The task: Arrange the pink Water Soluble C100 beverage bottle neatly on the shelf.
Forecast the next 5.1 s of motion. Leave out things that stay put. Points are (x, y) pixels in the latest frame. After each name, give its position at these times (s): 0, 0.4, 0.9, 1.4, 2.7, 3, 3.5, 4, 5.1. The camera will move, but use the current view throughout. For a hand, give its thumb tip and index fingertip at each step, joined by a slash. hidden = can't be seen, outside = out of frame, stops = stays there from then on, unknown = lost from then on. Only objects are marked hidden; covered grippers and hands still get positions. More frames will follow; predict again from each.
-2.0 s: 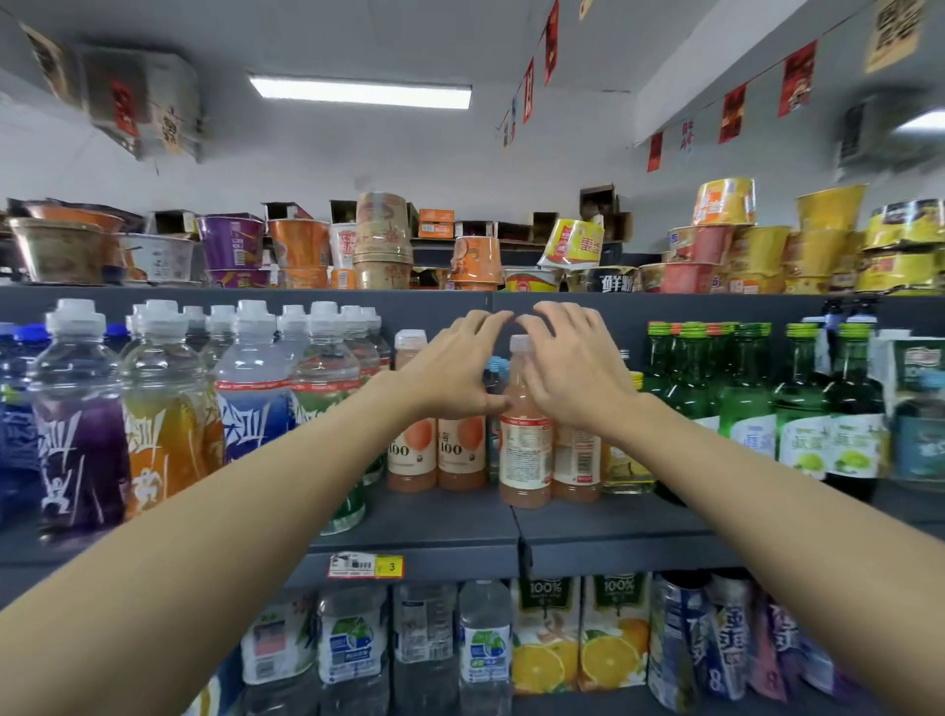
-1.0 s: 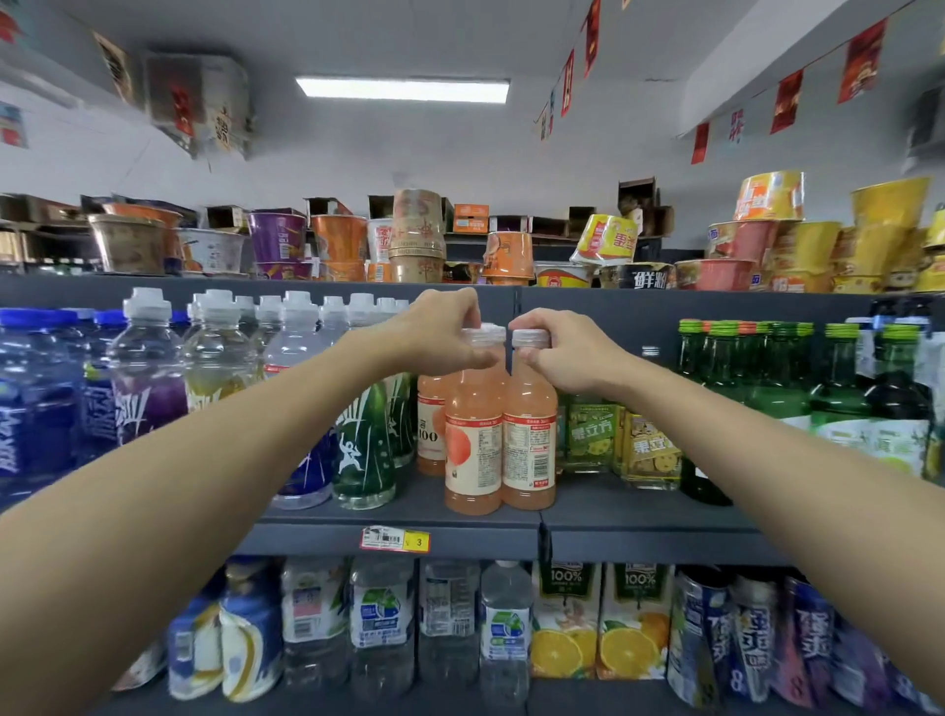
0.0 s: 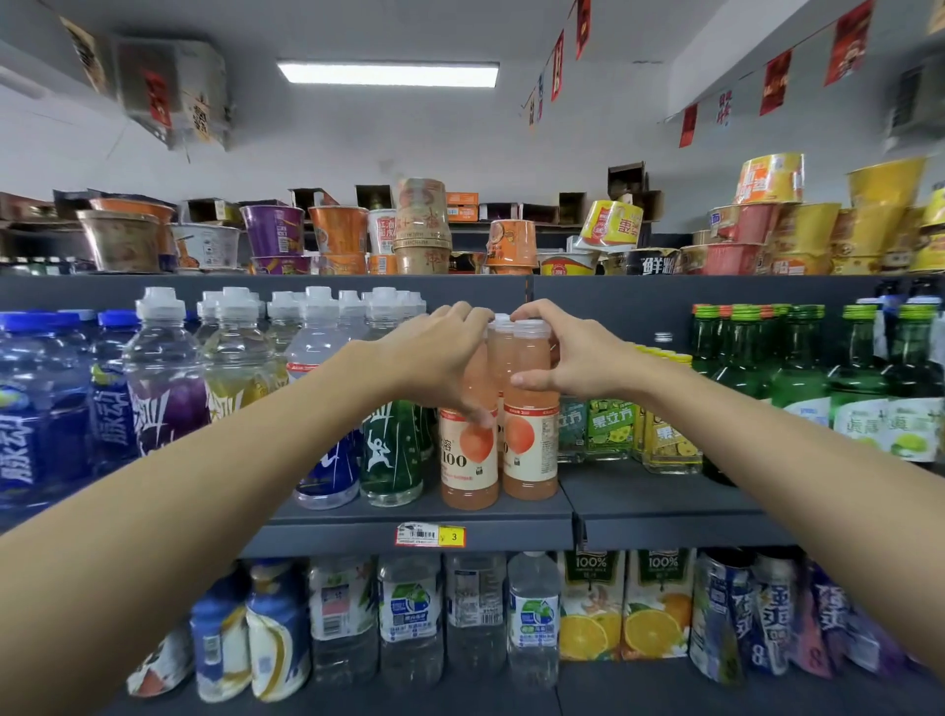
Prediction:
left hand: (492, 425)/(489, 315) (493, 430)/(496, 330) (489, 430)/(495, 326) (495, 448)/(443, 374) (483, 502)/(440, 432) (407, 484)/(370, 449) (411, 482)/(355, 445) (411, 479)/(356, 440) (420, 481)/(360, 473)
right hand: (510, 377)/(514, 318) (517, 371)/(506, 318) (519, 372)/(512, 314) (502, 479)/(532, 398) (514, 505)/(529, 448) (470, 500)/(538, 422) stops

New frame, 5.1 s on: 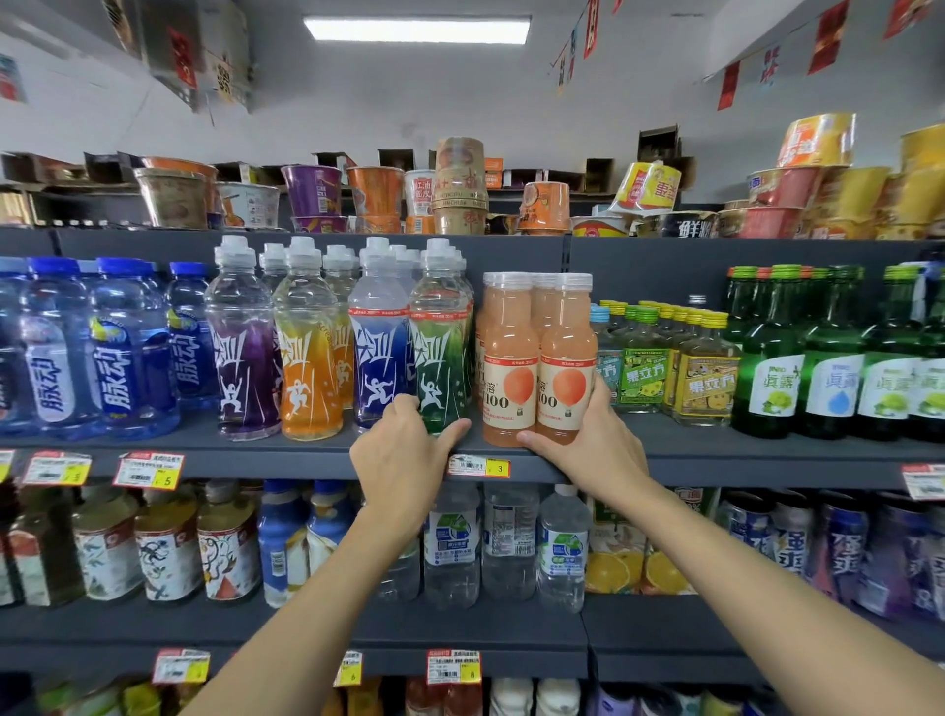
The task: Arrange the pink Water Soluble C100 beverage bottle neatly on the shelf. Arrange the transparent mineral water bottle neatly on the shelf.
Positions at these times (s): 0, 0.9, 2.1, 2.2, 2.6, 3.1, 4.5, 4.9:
small clear water bottle with blue label: (563, 551) (563, 551) (563, 551) (563, 551) (584, 551) (618, 559) (605, 560) (598, 560)
large clear water bottle with blue label: (509, 539) (509, 539) (509, 539) (509, 539) (521, 533) (520, 533) (531, 553) (528, 552)
left hand: (469, 420)/(414, 411) (458, 422)/(405, 394) (533, 573)/(493, 505) (532, 576)/(494, 499) (547, 600)/(492, 555) (549, 576)/(489, 589) (548, 614)/(499, 585) (548, 615)/(500, 579)
right hand: (517, 434)/(581, 372) (539, 440)/(569, 395) (539, 554)/(594, 535) (538, 550)/(590, 537) (556, 558)/(602, 544) (585, 564)/(633, 548) (575, 616)/(620, 584) (566, 614)/(621, 595)

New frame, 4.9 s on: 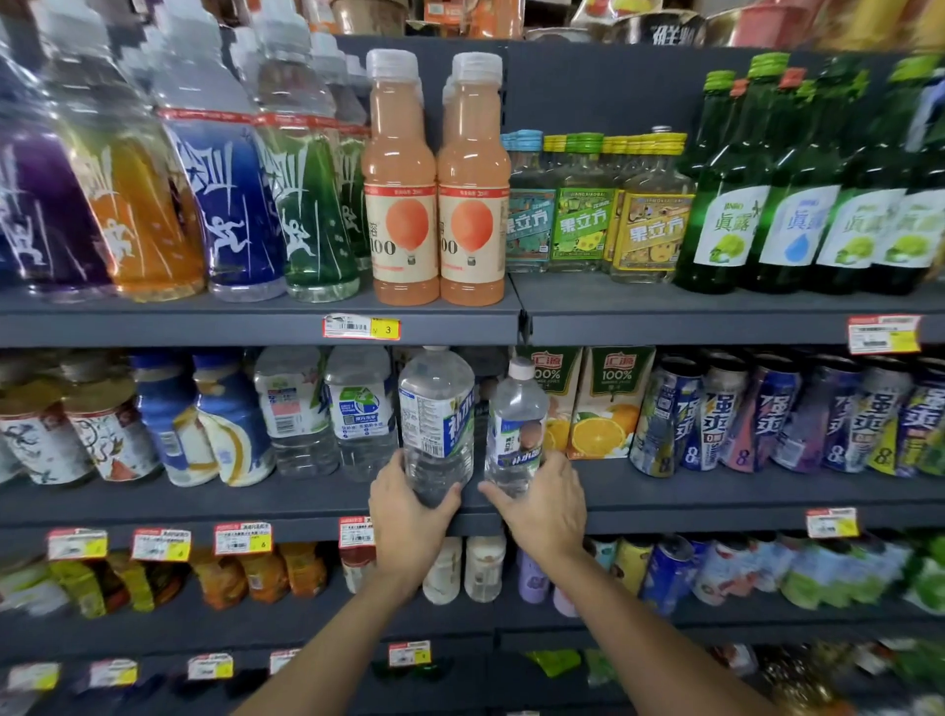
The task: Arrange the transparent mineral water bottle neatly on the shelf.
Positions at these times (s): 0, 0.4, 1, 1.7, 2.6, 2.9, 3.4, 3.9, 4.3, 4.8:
small clear water bottle with blue label: (515, 428) (512, 427) (513, 428) (495, 428) stops
left hand: (461, 481)/(415, 450) (479, 486)/(409, 479) (468, 486)/(425, 449) (459, 494)/(399, 466) (448, 498)/(409, 468) (447, 498)/(409, 476) (383, 471)/(365, 469) (295, 478)/(270, 469) (295, 454)/(257, 440) (320, 447)/(263, 442)
right hand: (482, 479)/(542, 460) (486, 473)/(537, 453) (487, 477)/(529, 469) (490, 493)/(510, 450) (493, 497)/(507, 461) (494, 496)/(509, 466) (480, 498)/(523, 459) (441, 491)/(487, 498) (344, 453)/(401, 447) (339, 442)/(408, 436)

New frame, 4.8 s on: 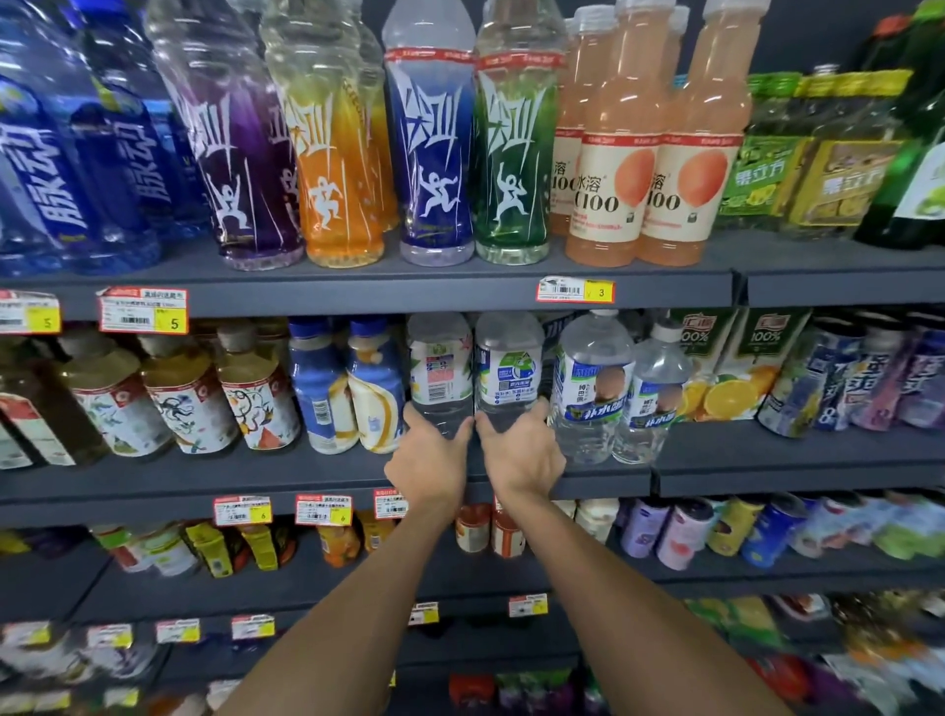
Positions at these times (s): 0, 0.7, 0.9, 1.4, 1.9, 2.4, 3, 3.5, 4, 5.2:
clear water bottle with green label: (440, 376) (439, 375) (440, 377) (436, 383) (433, 387) (431, 394) (432, 395) (432, 394) (431, 398) (444, 394)
left hand: (467, 413)/(404, 410) (470, 419)/(408, 415) (468, 424)/(408, 419) (474, 434)/(394, 420) (468, 451)/(401, 421) (459, 451)/(400, 416) (455, 452)/(401, 418) (455, 455)/(399, 417) (456, 461)/(397, 423) (432, 471)/(422, 412)
right hand: (486, 409)/(549, 402) (490, 425)/(545, 423) (489, 427)/(547, 424) (484, 428)/(545, 435) (492, 443)/(551, 439) (493, 441)/(540, 435) (485, 433)/(549, 414) (486, 459)/(545, 442) (502, 471)/(553, 452) (499, 460)/(547, 447)

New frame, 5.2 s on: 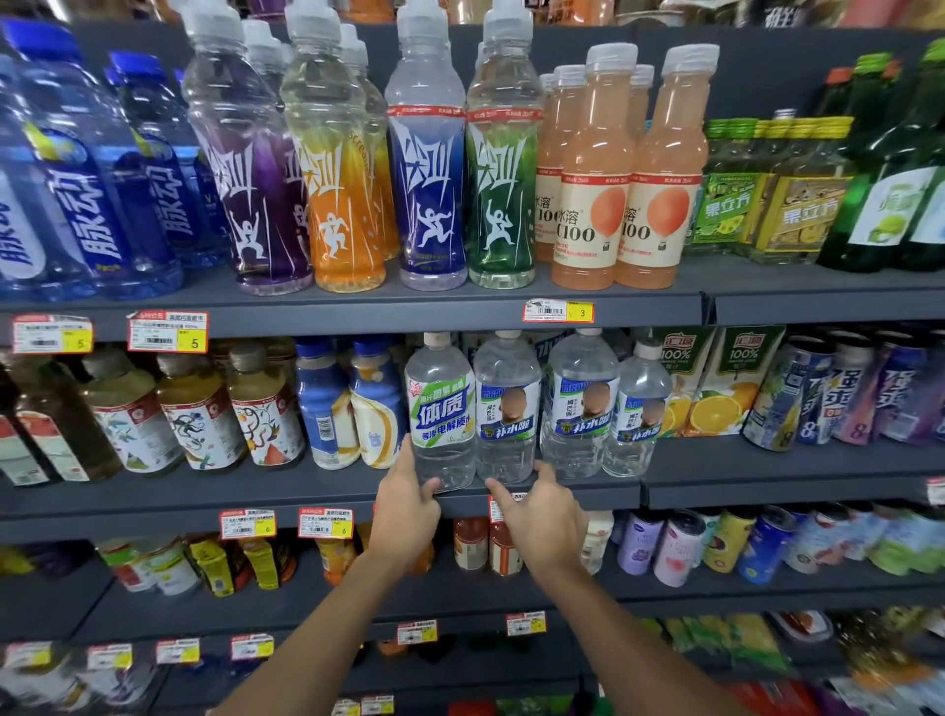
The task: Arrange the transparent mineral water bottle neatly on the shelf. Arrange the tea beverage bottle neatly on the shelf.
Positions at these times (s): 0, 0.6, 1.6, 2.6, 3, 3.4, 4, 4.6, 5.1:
blue and cream milk drink bottle: (325, 404) (325, 404) (325, 404) (325, 404) (325, 404) (321, 403) (328, 404) (315, 423) (309, 420)
left hand: (430, 484)/(420, 428) (445, 483)/(416, 445) (441, 479)/(416, 449) (446, 484)/(421, 447) (357, 452)/(343, 447) (330, 450)/(312, 456) (345, 437)/(315, 448) (309, 472)/(303, 456) (325, 469)/(297, 452)
right hand: (494, 473)/(540, 461) (513, 478)/(534, 473) (513, 478)/(538, 471) (506, 478)/(541, 491) (462, 478)/(485, 506) (363, 467)/(390, 466) (360, 439)/(398, 448) (361, 474)/(380, 456) (344, 464)/(393, 460)

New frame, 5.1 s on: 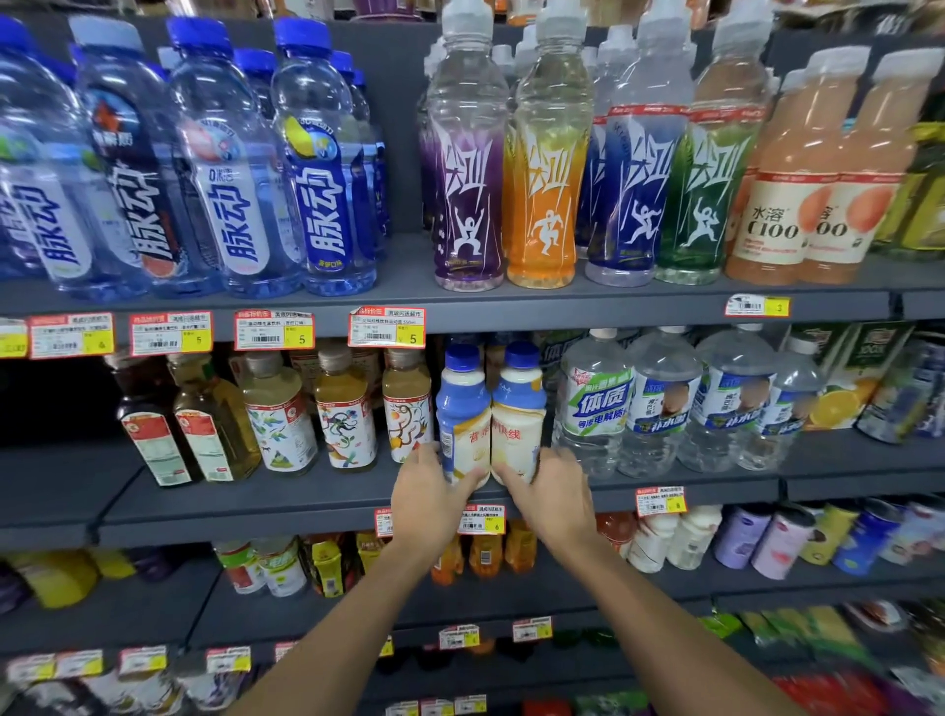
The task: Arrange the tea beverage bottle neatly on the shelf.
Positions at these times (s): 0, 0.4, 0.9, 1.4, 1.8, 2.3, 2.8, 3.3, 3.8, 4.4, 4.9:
left hand: (480, 465)/(443, 449) (471, 463)/(443, 441) (479, 483)/(450, 458) (476, 485)/(453, 447) (474, 485)/(449, 448) (474, 487)/(450, 446) (411, 479)/(398, 461) (362, 455)/(324, 459) (370, 443)/(329, 457) (362, 459)/(321, 466) (360, 461)/(319, 468)
right hand: (500, 460)/(536, 456) (524, 465)/(542, 453) (516, 481)/(539, 481) (521, 478)/(551, 482) (524, 480)/(555, 485) (525, 480)/(558, 490) (469, 477)/(503, 503) (394, 458)/(429, 473) (391, 449)/(427, 459) (387, 471)/(426, 474) (391, 479)/(412, 464)

